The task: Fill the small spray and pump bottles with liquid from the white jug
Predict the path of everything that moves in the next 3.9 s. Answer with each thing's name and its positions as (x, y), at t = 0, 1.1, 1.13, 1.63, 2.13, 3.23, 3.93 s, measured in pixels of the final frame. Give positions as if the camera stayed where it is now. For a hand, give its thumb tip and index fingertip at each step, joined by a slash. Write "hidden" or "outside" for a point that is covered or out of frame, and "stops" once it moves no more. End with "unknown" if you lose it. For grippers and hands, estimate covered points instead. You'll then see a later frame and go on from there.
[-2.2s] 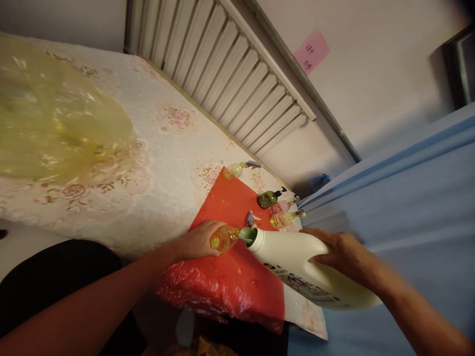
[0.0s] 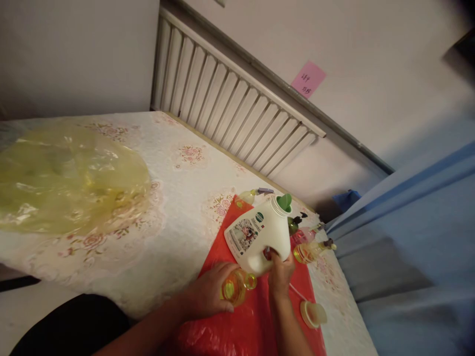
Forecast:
ribbed amber-yellow small bottle: (236, 286) (238, 286) (239, 287) (237, 287) (235, 287) (257, 308) (259, 312)
gray and pink trigger spray head with tube: (272, 252) (272, 252) (272, 252) (272, 252) (272, 252) (273, 254) (365, 243)
left hand: (231, 311)/(242, 267) (236, 307)/(241, 269) (236, 307)/(241, 269) (239, 305)/(238, 269) (242, 302)/(233, 267) (259, 328)/(259, 287) (263, 334)/(262, 294)
right hand: (271, 247)/(274, 247) outside/(270, 355) outside outside outside (283, 259)/(281, 262) (389, 285)/(377, 274)

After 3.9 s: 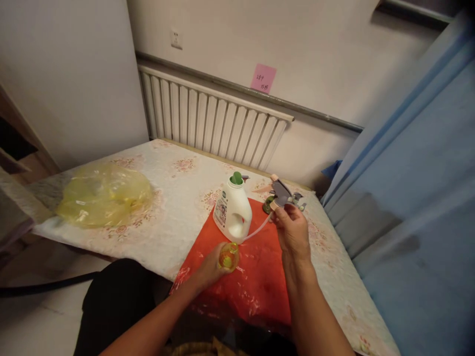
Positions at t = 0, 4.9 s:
gray and pink trigger spray head with tube: (281, 191) (239, 238)
right hand: (275, 207)/(277, 205) (233, 249)/(233, 244)

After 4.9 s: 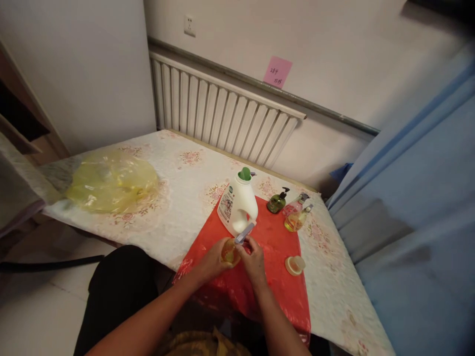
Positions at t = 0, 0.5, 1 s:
left hand: (236, 263)/(236, 242) (237, 261)/(236, 242) (221, 261)/(222, 237)
right hand: (238, 245)/(238, 240) (233, 253)/(240, 238) (229, 257)/(235, 243)

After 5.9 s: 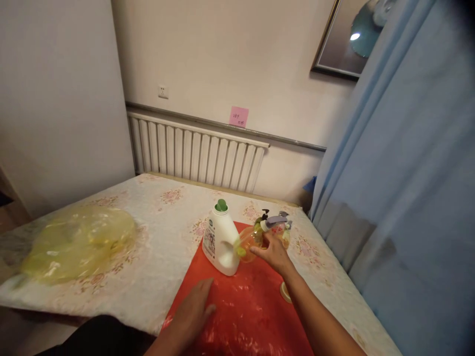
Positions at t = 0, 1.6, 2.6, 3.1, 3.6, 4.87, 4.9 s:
white detergent jug with green spout: (221, 240) (221, 240) (221, 240) (221, 240) (221, 240) (225, 212) (225, 213)
pale yellow clear small bottle: (249, 242) (221, 304) (209, 297) (210, 280) (208, 276) stops
gray and white trigger spray head with tube: (274, 222) (253, 263) (266, 239) (251, 254) hidden (224, 254) (224, 254)
left hand: (210, 306)/(212, 281) (218, 332)/(215, 285) (209, 318)/(204, 280) (209, 299)/(211, 264) (205, 297)/(212, 261) (200, 296)/(208, 264) (200, 296)/(208, 264)
right hand: (250, 246)/(254, 239) (241, 280)/(242, 271) (262, 251)/(264, 249) (251, 262)/(251, 259) (246, 248)/(249, 245) (229, 220)/(230, 226) (230, 220)/(231, 226)

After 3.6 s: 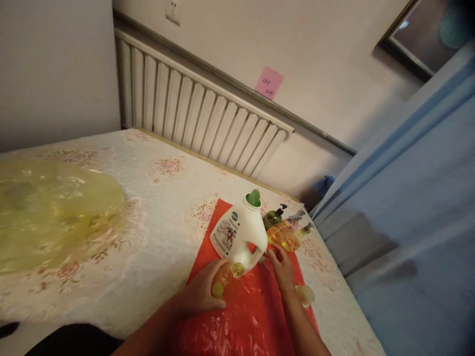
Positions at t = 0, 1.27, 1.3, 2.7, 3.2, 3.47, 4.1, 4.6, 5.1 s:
white detergent jug with green spout: (240, 231) (255, 204) (256, 206) (325, 338) (324, 340) (324, 340) (331, 340) (331, 338) (331, 336)
pale yellow clear small bottle: (226, 279) (220, 276) (220, 276) (224, 289) stops
left hand: (222, 307)/(229, 260) (213, 302)/(222, 261) (213, 302)/(222, 262) (217, 315)/(230, 267) (220, 318)/(231, 269) (218, 319)/(231, 270) stops
right hand: (269, 249)/(268, 244) (265, 219)/(266, 227) (268, 220)/(269, 228) (330, 323)/(308, 283) (325, 325)/(303, 290) (323, 324)/(302, 290) (325, 321)/(303, 286) (323, 318)/(301, 284) (323, 315)/(300, 282)

